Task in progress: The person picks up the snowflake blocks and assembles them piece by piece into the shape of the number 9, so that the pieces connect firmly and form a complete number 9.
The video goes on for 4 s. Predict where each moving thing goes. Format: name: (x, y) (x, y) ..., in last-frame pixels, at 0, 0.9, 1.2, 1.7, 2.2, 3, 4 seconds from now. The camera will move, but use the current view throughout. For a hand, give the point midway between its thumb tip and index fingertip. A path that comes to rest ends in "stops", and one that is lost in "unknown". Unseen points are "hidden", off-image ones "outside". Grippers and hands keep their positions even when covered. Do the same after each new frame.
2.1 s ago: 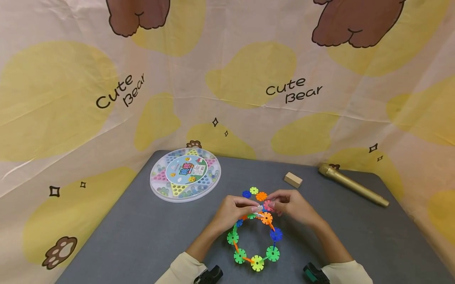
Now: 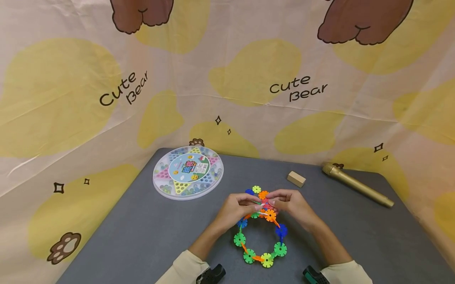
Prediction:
right hand: (265, 200) (263, 202) (267, 202) (263, 209) (265, 213) (270, 206) (267, 205)

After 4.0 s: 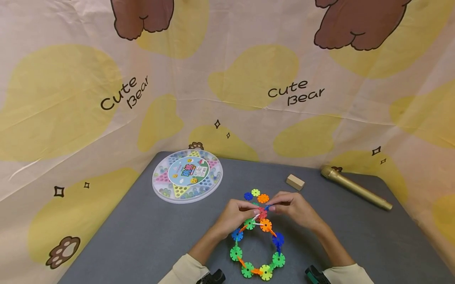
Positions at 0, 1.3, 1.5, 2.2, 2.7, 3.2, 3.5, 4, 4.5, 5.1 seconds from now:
right hand: (266, 208) (267, 209) (266, 208) (266, 206) (265, 199) (262, 197) (262, 199) (265, 200) stops

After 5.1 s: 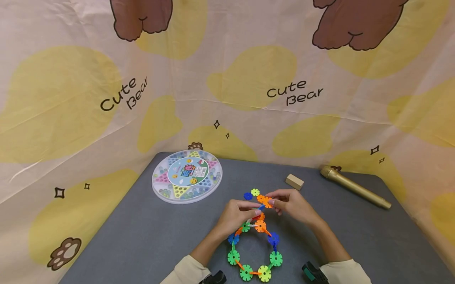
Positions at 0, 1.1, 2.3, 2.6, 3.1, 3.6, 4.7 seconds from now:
orange snowflake block: (268, 203) (264, 205) (259, 204) stops
orange snowflake block: (261, 216) (261, 216) (261, 216) (261, 216) (260, 219) (264, 221) (270, 202)
right hand: (266, 201) (262, 205) (260, 202) (258, 212) (259, 219) (261, 222) (269, 202)

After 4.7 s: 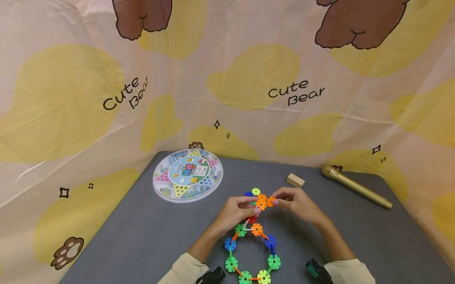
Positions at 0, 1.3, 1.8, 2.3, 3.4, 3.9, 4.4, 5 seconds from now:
right hand: (269, 202) (267, 203) (267, 205) (264, 204) (259, 195) (258, 197) (263, 200) (269, 201)

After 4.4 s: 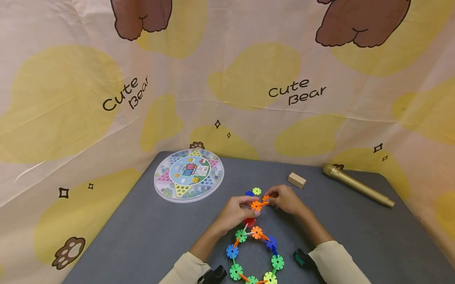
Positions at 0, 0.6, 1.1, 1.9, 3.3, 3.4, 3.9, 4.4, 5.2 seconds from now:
right hand: (264, 200) (270, 201) (270, 199) (269, 201) (267, 203) (266, 203) (264, 201) (264, 201) (252, 201)

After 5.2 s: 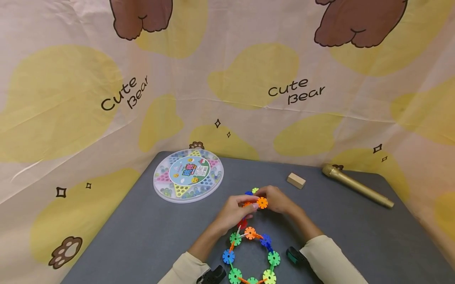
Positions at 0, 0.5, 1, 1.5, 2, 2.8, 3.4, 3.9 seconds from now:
right hand: (252, 201) (253, 202) (262, 205) (270, 201) (270, 199) (268, 202) stops

